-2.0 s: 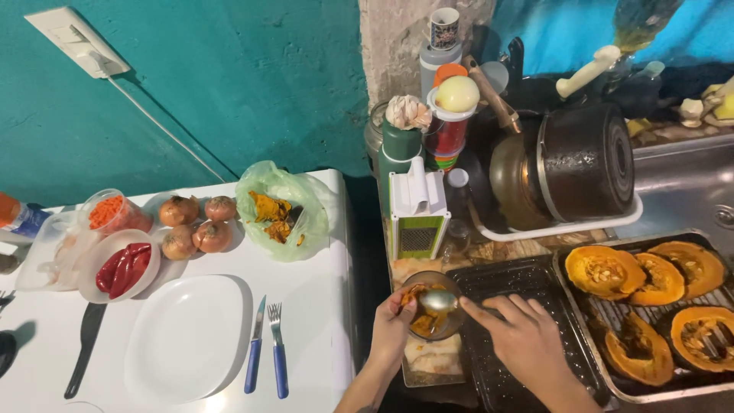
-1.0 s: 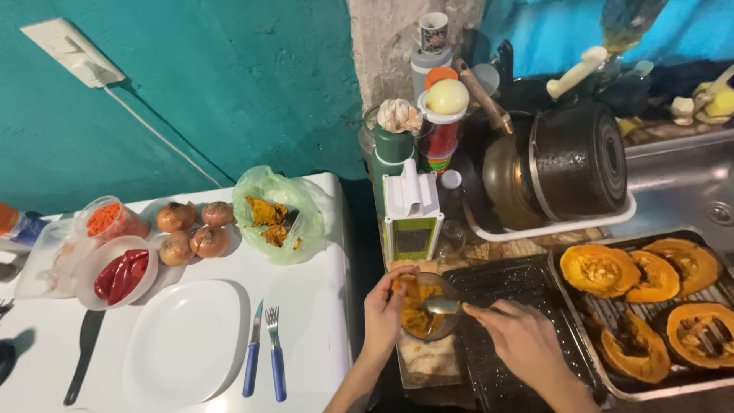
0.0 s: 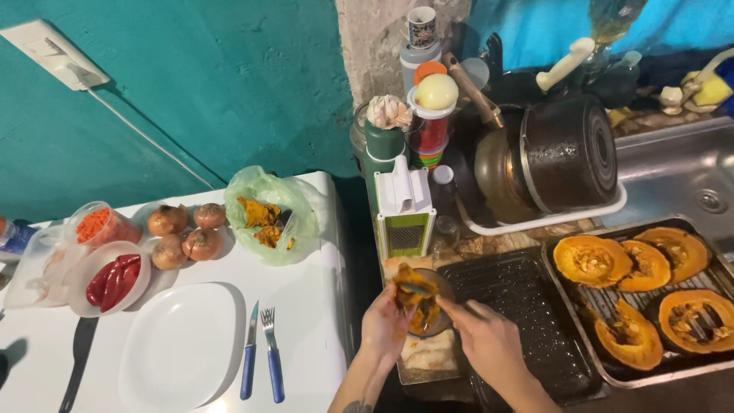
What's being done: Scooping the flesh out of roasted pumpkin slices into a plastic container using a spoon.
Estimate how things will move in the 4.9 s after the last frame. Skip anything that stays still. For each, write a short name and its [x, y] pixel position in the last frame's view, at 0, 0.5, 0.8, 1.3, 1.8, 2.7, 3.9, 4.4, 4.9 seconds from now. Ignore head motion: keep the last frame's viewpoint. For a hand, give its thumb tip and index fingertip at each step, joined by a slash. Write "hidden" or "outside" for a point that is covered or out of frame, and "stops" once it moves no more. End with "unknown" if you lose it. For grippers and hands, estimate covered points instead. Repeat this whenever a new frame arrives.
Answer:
metal spoon: [424, 291] [437, 296] [447, 300] [482, 305] [453, 303] [464, 312] [458, 308] [531, 325] [704, 336]
small piece of pumpkin skin: [412, 282] [399, 290] [398, 292] [310, 266] [283, 202] stops
left hand: [389, 287]/[405, 275] [395, 287]/[403, 271] [393, 291]/[401, 276] [312, 274]/[306, 261] [309, 254]/[287, 229] [430, 320]/[435, 286] [419, 309]/[387, 252] [401, 304]/[460, 276] [502, 312]/[528, 292]
right hand: [458, 322]/[444, 296] [472, 320]/[454, 295] [481, 325]/[462, 299] [510, 330]/[500, 310] [470, 324]/[467, 312] [484, 325]/[479, 320] [483, 333]/[478, 315] [555, 354]/[542, 355] [669, 365]/[705, 368]

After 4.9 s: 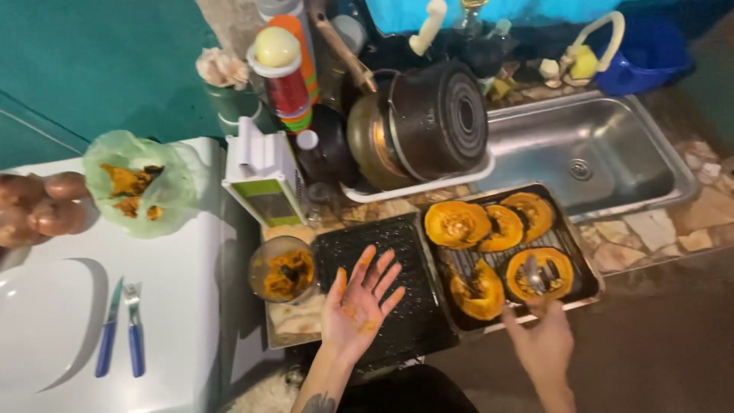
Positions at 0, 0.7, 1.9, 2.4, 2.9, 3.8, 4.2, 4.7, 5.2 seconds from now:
metal spoon: [537, 280] [508, 272] [560, 257] [448, 223] [419, 224] [466, 237] [426, 257] [407, 244] [323, 250]
C-shaped roasted pumpkin slice: [478, 293] [474, 292] [484, 276] [375, 273] [325, 273] [253, 277] [251, 287] [254, 278] [257, 278]
small roasted pumpkin chunk: hidden hidden hidden hidden hidden [225, 283] [308, 304] [287, 286] [287, 286]
left hand: [340, 269]/[372, 248] [446, 317]/[445, 309] [454, 292]/[448, 268] [344, 285]/[339, 255] [280, 281]/[276, 254] [201, 282]/[235, 250] [203, 288]/[233, 259] [217, 299]/[231, 275] [231, 303]/[229, 269]
right hand: [507, 308]/[537, 308] [482, 298]/[501, 304] [502, 296]/[520, 276] [405, 273]/[434, 271] [370, 266]/[396, 271] [427, 266]/[438, 273] [403, 283]/[408, 274] [399, 265]/[412, 264] [325, 279]/[315, 283]

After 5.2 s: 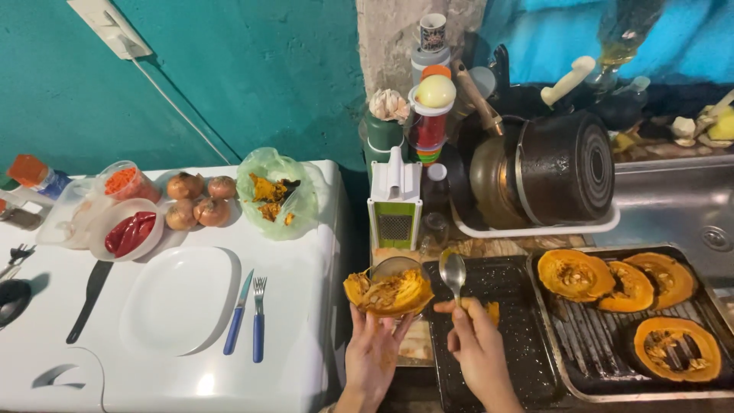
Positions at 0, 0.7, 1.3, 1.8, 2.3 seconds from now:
metal spoon: [454, 280] [471, 253] [457, 246] [449, 271] [444, 275]
C-shaped roasted pumpkin slice: [389, 294] [411, 294] [404, 303] [412, 304] [414, 300]
left hand: [368, 312]/[361, 281] [384, 312]/[381, 285] [380, 303]/[406, 274] [390, 295]/[404, 273] [395, 294]/[404, 267]
right hand: [456, 308]/[441, 309] [452, 297]/[449, 277] [472, 266]/[468, 269] [463, 292]/[470, 282] [455, 296]/[461, 288]

